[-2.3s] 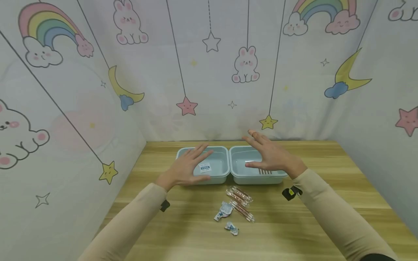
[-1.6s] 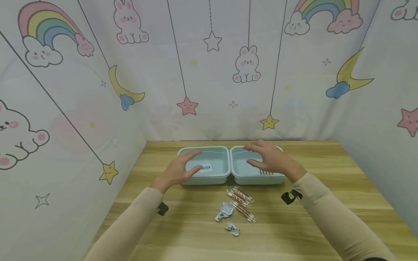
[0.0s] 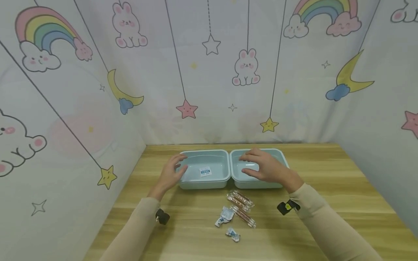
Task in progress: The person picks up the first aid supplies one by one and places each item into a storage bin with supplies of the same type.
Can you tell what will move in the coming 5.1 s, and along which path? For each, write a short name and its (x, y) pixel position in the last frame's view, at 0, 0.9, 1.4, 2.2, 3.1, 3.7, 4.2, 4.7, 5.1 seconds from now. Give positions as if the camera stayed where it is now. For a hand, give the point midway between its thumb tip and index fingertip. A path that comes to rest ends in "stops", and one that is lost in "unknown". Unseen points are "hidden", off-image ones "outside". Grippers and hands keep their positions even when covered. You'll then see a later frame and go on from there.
left hand: (184, 161) (179, 162) (178, 163) (178, 168) stops
right hand: (237, 165) (234, 170) (233, 174) (232, 175) (230, 177) (231, 179) (228, 185) (227, 187) (227, 189)

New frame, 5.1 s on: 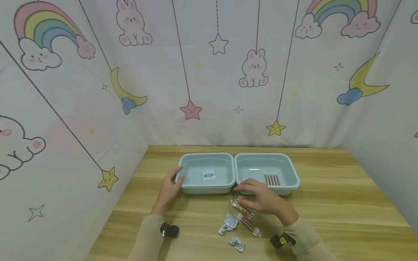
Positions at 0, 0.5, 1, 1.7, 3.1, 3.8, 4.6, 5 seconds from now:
right hand: (233, 195) (232, 198) (229, 203) (228, 205) (226, 210) (225, 214) (226, 217) (226, 218)

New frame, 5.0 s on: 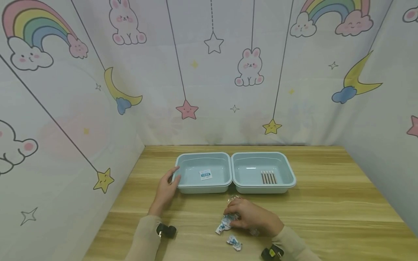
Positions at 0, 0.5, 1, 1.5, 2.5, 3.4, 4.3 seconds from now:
crumpled white and blue wipe packet: (229, 219) (230, 219) (230, 221) (230, 223) (229, 221) (229, 212) (230, 207)
right hand: (224, 218) (224, 219) (224, 221) (226, 221) (226, 219) (226, 210) (227, 205)

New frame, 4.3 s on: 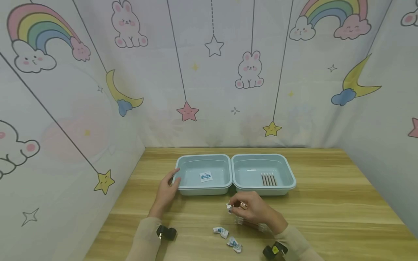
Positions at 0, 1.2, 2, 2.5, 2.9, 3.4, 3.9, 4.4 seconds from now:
crumpled white and blue wipe packet: (231, 208) (229, 199) (230, 195) (230, 192) (230, 191) (231, 189) stops
right hand: (227, 207) (227, 198) (227, 195) (228, 193) (228, 190) (229, 189) (228, 188) (228, 185)

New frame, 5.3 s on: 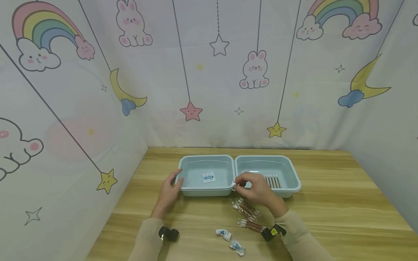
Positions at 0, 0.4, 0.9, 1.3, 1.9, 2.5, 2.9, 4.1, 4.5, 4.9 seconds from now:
crumpled white and blue wipe packet: (234, 186) (232, 185) (231, 184) (231, 182) (230, 180) (229, 178) (228, 176) stops
right hand: (232, 185) (230, 184) (228, 183) (228, 182) (227, 181) (225, 178) (225, 177) stops

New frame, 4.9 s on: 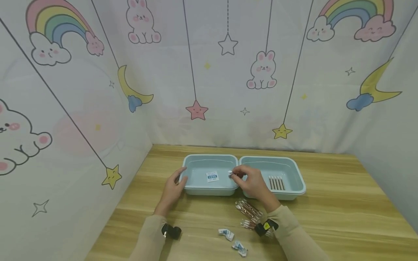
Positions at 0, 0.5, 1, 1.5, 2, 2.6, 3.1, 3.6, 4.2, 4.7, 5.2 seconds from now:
crumpled white and blue wipe packet: (231, 174) (227, 174) (227, 173) (228, 173) (223, 182) stops
right hand: (228, 174) (223, 173) (224, 173) (224, 173) (226, 172) (226, 173) (227, 174) (228, 179) (229, 184) (228, 189) (228, 191)

